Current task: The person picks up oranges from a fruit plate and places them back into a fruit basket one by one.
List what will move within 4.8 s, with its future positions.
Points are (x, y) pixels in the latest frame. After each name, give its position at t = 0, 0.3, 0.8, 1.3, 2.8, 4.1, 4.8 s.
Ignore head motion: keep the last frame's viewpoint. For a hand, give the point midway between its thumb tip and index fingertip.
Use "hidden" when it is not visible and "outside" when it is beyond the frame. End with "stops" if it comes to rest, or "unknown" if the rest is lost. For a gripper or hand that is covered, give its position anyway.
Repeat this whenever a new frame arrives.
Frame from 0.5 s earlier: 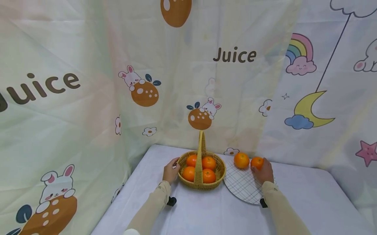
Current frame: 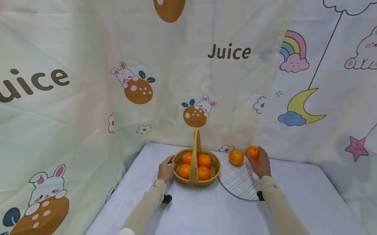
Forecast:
small orange: (253, 153) (245, 149) (223, 152) (204, 154) (195, 158) stops
right hand: (257, 153) (249, 148) (226, 152) (207, 153) (202, 157) (240, 154) (242, 158)

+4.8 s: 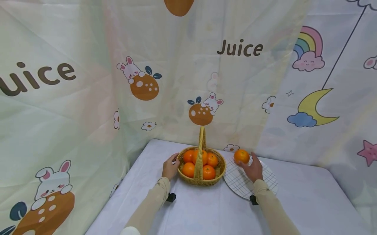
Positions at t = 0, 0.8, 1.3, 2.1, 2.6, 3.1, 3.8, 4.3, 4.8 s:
large orange: (242, 157) (241, 156) (241, 156) (239, 157) (235, 154) (228, 157) (221, 159) (220, 161) (218, 161)
right hand: (248, 158) (246, 157) (245, 157) (243, 156) (239, 154) (232, 156) (225, 159) (223, 160) (222, 161)

